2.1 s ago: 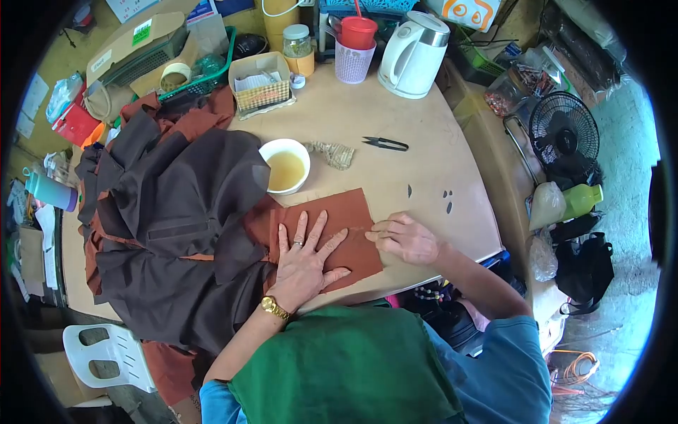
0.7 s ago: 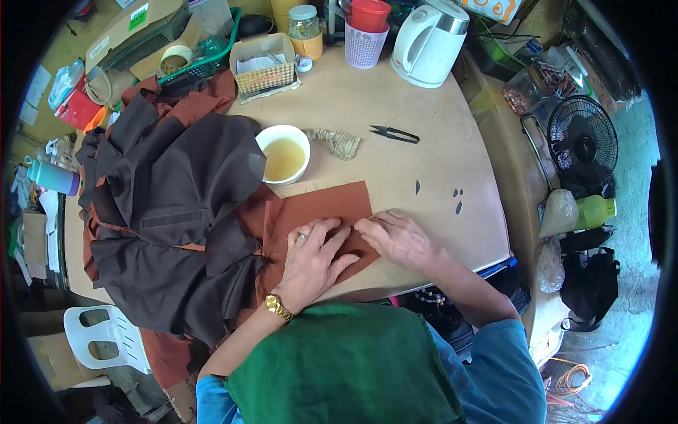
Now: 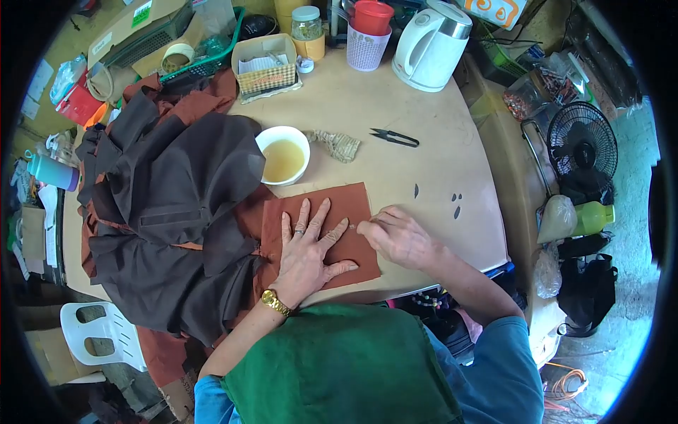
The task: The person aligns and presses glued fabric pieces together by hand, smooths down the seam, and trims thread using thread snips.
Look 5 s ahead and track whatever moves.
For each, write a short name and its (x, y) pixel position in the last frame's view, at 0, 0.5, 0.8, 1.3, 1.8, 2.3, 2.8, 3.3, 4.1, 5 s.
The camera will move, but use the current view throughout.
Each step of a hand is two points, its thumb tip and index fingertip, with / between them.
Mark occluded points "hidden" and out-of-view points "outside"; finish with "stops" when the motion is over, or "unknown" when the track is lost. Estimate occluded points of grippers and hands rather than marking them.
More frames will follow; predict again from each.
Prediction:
right hand: (372, 238)/(362, 226) (372, 233)/(366, 217) (374, 242)/(364, 231) (372, 229)/(370, 221) (378, 241)/(373, 236) (356, 239)/(356, 223) (403, 282)/(400, 270) (358, 233)/(375, 197) (374, 215)/(386, 201) (411, 176)/(419, 146)

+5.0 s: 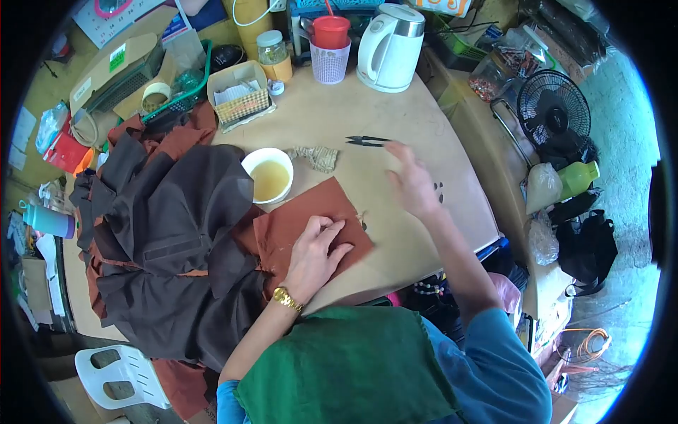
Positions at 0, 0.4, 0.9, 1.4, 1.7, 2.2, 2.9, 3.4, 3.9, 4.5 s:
rust-brown fabric panel: (314, 230) (313, 236) (310, 231) (305, 229) (304, 229) (305, 231) (299, 233) (295, 228) (299, 230) (312, 235)
black thread snips: (370, 141) (375, 145) (399, 198) (400, 213) (381, 215) (370, 218) (364, 230) (345, 235) (352, 218) (380, 176)
left hand: (346, 247)/(342, 225) (349, 236)/(347, 227) (357, 235)/(350, 211) (352, 218)/(351, 218) (343, 206)/(341, 217) (334, 208)/(341, 217) (302, 218)/(317, 226) (294, 222)/(312, 231) (299, 226)/(316, 235) (162, 343)/(154, 334)
right hand: (390, 174)/(392, 145) (382, 146)/(384, 134) (393, 201)/(408, 179) (391, 217)/(408, 193) (376, 223)/(389, 191) (367, 224)/(382, 191) (355, 237)/(373, 195) (343, 241)/(350, 202) (351, 222)/(363, 191) (371, 203)/(382, 178)

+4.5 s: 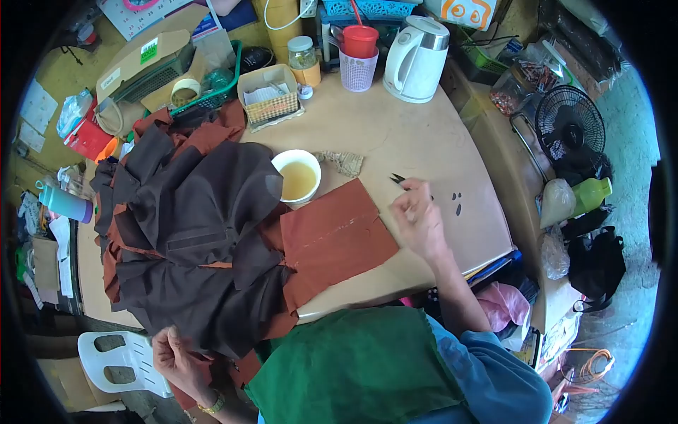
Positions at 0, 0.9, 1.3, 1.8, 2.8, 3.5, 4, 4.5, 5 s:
black thread snips: (404, 183) (414, 168) (373, 221) (371, 229) (375, 210) (376, 238) (386, 209) (371, 160) (371, 160)
left hand: (177, 330)/(169, 321) (352, 222)/(349, 226) (351, 225)/(347, 229) (353, 225)/(349, 224) (359, 239)/(356, 238) (351, 230)/(347, 232) (353, 237)/(352, 242) (319, 269)/(301, 235) (288, 272)/(268, 244)
right hand: (394, 209)/(405, 185) (422, 173)/(424, 158) (374, 224)/(382, 208) (372, 236)/(383, 217) (381, 214)/(385, 202) (375, 242)/(387, 224) (377, 214)/(391, 199) (323, 249)/(318, 217) (352, 263)/(359, 217)

